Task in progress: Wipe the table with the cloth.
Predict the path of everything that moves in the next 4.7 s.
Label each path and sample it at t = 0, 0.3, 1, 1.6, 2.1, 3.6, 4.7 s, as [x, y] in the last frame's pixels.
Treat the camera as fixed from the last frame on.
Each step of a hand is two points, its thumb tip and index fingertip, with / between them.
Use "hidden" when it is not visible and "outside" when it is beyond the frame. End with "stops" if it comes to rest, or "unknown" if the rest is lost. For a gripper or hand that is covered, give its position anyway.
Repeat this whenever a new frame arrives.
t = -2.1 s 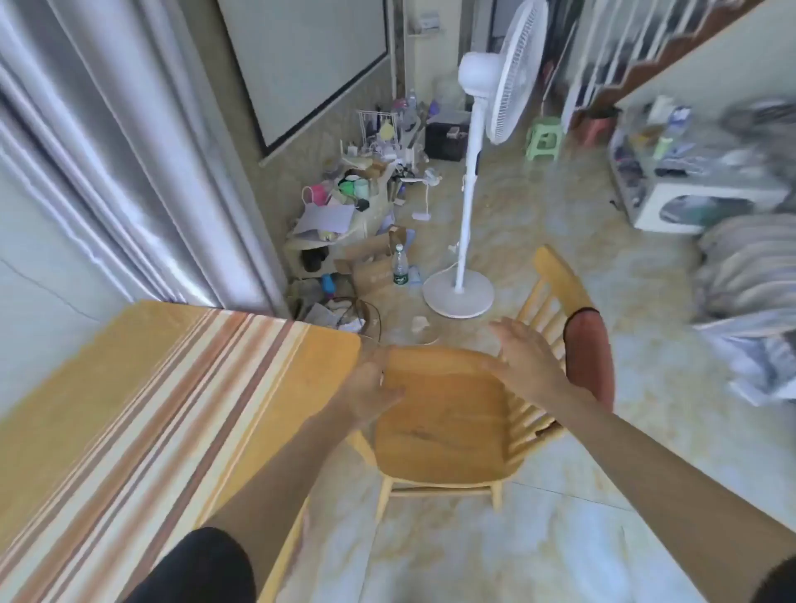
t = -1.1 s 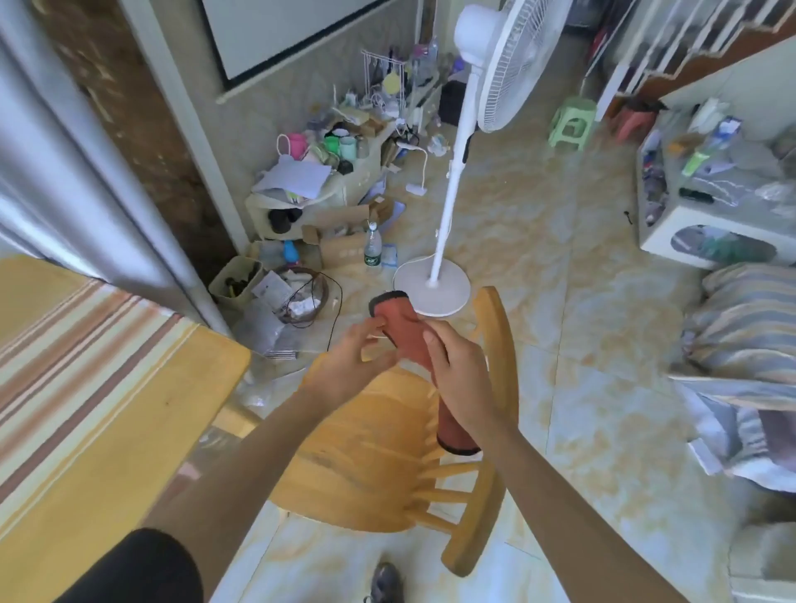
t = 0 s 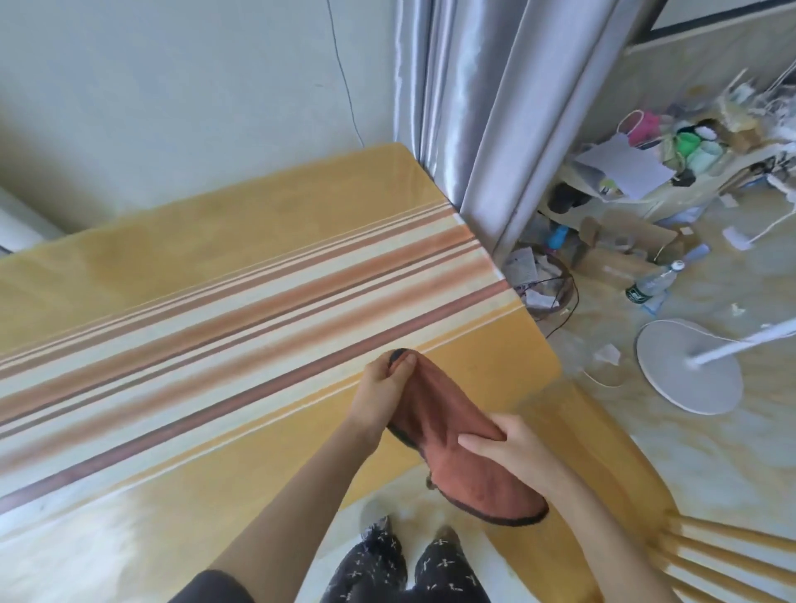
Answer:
red and grey cloth with black trim: [450, 441] [471, 398] [506, 368] [491, 291] [430, 305] [380, 196] [348, 195]
left hand: [416, 354]/[424, 360] [430, 397]/[425, 401] [416, 400]/[380, 368] [406, 375]/[373, 347] [376, 344]/[351, 323] [345, 239]/[322, 223] [277, 263]/[236, 252]
right hand: [454, 436]/[452, 435] [496, 380]/[471, 373] [472, 369]/[485, 346] [467, 290]/[474, 277] [402, 316]/[396, 296] [354, 205]/[346, 192] [315, 191]/[318, 180]

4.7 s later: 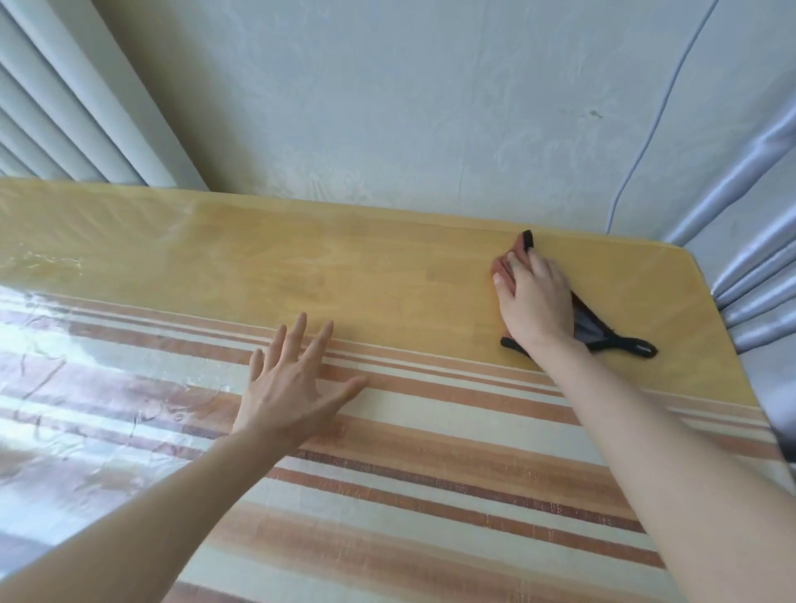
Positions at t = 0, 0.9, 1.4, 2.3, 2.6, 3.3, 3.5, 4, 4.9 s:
red and grey cloth with black trim: [553, 308] [502, 261] [520, 299] [596, 425] [444, 445] [378, 581] outside outside outside
left hand: [366, 373]/[328, 311] [358, 397]/[316, 324] [360, 394]/[316, 322] [335, 416]/[328, 342] [320, 432]/[322, 367] [250, 580]/[267, 484] outside/[252, 508] outside/[236, 570] outside
right hand: [498, 271]/[512, 254] [454, 232]/[465, 223] [471, 282]/[481, 265] [555, 375]/[582, 363] [394, 417]/[417, 384] [326, 538]/[357, 487] outside/[377, 544] outside outside

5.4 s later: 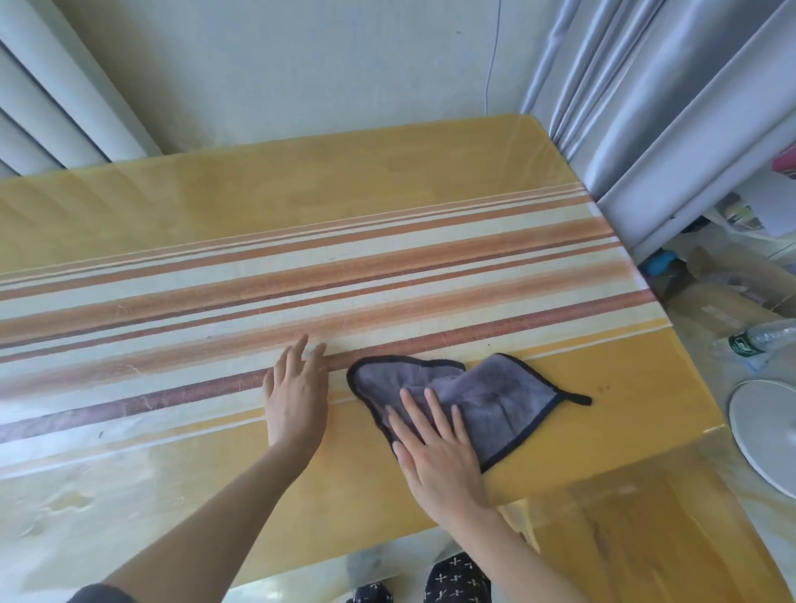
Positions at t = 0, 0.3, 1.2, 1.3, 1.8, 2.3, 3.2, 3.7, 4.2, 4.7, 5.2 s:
red and grey cloth with black trim: [460, 404] [451, 380] [414, 252] [406, 223] [366, 193] [332, 149] [310, 185] [327, 219] [311, 298] [344, 250] [316, 384]
left hand: [320, 368]/[319, 342] [324, 321]/[319, 298] [332, 295]/[325, 277] [330, 295]/[321, 273] [299, 238]/[284, 222] [298, 239]/[283, 217] [256, 257]/[231, 245] [281, 337]/[222, 305] [298, 377]/[232, 336] [298, 391]/[231, 345] [268, 398]/[268, 359]
right hand: [395, 442]/[389, 410] [387, 395]/[383, 363] [368, 276]/[353, 266] [354, 235]/[342, 222] [323, 229]/[309, 222] [277, 154]/[271, 142] [269, 225]/[249, 212] [298, 258]/[286, 233] [306, 363]/[276, 352] [326, 278]/[320, 259] [328, 402]/[325, 380]

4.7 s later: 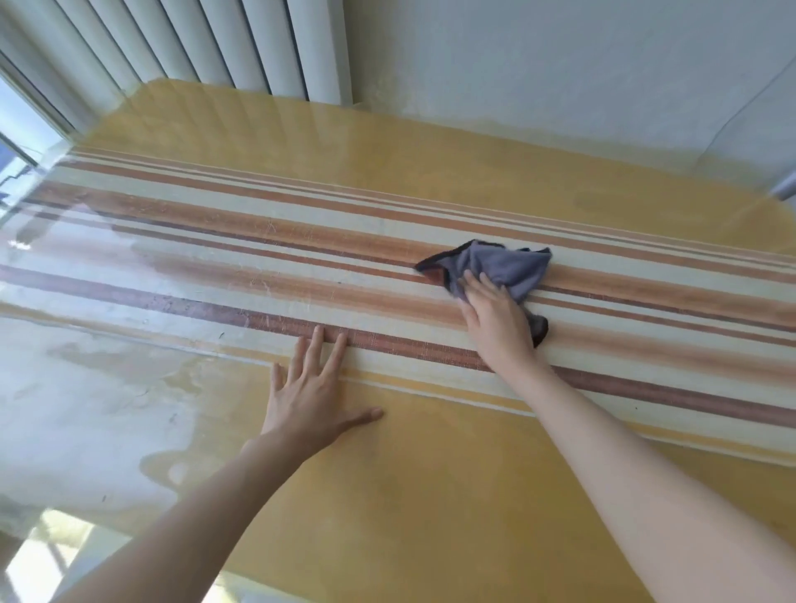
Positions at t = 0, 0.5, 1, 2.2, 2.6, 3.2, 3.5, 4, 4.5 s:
red and grey cloth with black trim: [495, 276] [413, 419] [429, 424] [313, 460] [405, 504] [506, 423] [495, 423] [316, 465] [341, 436]
left hand: [385, 406]/[340, 324] [359, 406]/[374, 362] [429, 366]/[417, 357] [301, 343]/[332, 331] [381, 494]/[395, 409] [325, 412]/[313, 378] [273, 492]/[264, 375] [218, 523]/[250, 382] [224, 510]/[247, 380]
right hand: [461, 297]/[462, 273] [423, 453]/[425, 419] [465, 365]/[469, 369] [312, 520]/[336, 443] [409, 441]/[385, 420] [506, 403]/[514, 400] [454, 412]/[476, 378] [292, 502]/[301, 436] [310, 452]/[338, 407]

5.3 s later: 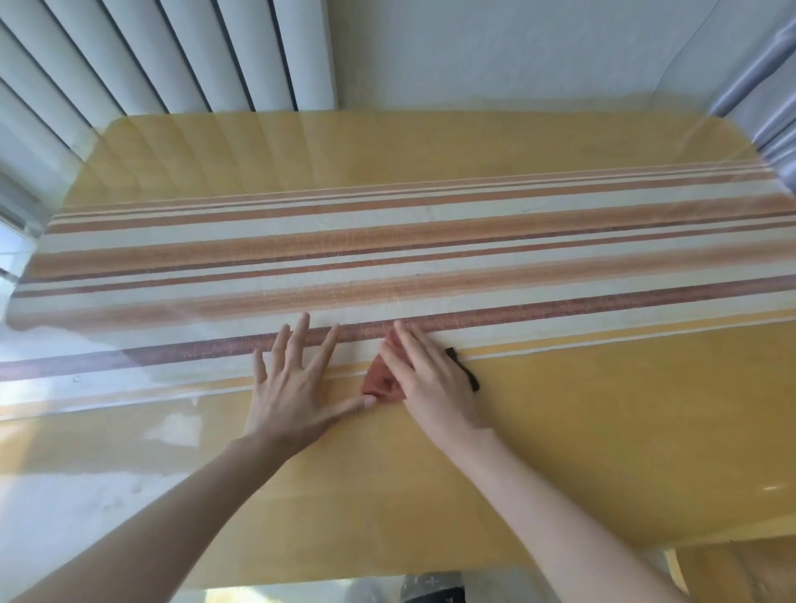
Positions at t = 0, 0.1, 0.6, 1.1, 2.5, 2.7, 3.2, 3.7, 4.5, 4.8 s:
red and grey cloth with black trim: [404, 369] [460, 325] [424, 293] [478, 231] [431, 186] [405, 231] [417, 171] [416, 116] [321, 224] [354, 175]
left hand: [373, 400]/[336, 318] [379, 363]/[342, 288] [360, 262]/[337, 237] [367, 255]/[342, 227] [365, 210]/[346, 186] [362, 212]/[345, 189] [377, 182]/[361, 160] [374, 185]/[360, 161] [308, 249]/[244, 217] [306, 273]/[235, 245]
right hand: [409, 390]/[390, 343] [456, 328]/[443, 285] [418, 304]/[404, 273] [455, 254]/[460, 226] [418, 190]/[419, 179] [405, 245]/[391, 226] [407, 177]/[403, 168] [406, 114]/[404, 110] [322, 242]/[307, 224] [343, 180]/[346, 174]

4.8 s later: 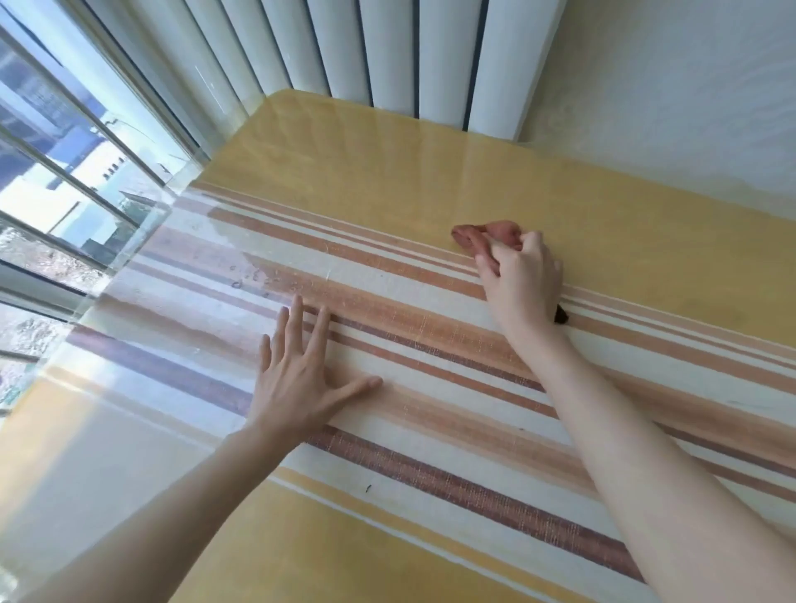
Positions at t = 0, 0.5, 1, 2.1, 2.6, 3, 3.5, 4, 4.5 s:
red and grey cloth with black trim: [498, 249] [425, 322] [403, 398] [326, 506] [361, 549] outside outside [104, 570] [148, 471]
left hand: [381, 377]/[324, 297] [349, 443]/[301, 357] [322, 492]/[290, 391] [269, 587]/[259, 443] outside/[211, 516] outside/[171, 517] outside/[78, 514] [45, 575]/outside [48, 569]/[20, 488]
right hand: [481, 252]/[487, 241] [411, 338]/[409, 310] [400, 425]/[390, 393] [324, 531]/[319, 500] [340, 568]/[346, 537] outside/[375, 587] outside [107, 589]/[83, 562] [151, 490]/[134, 458]

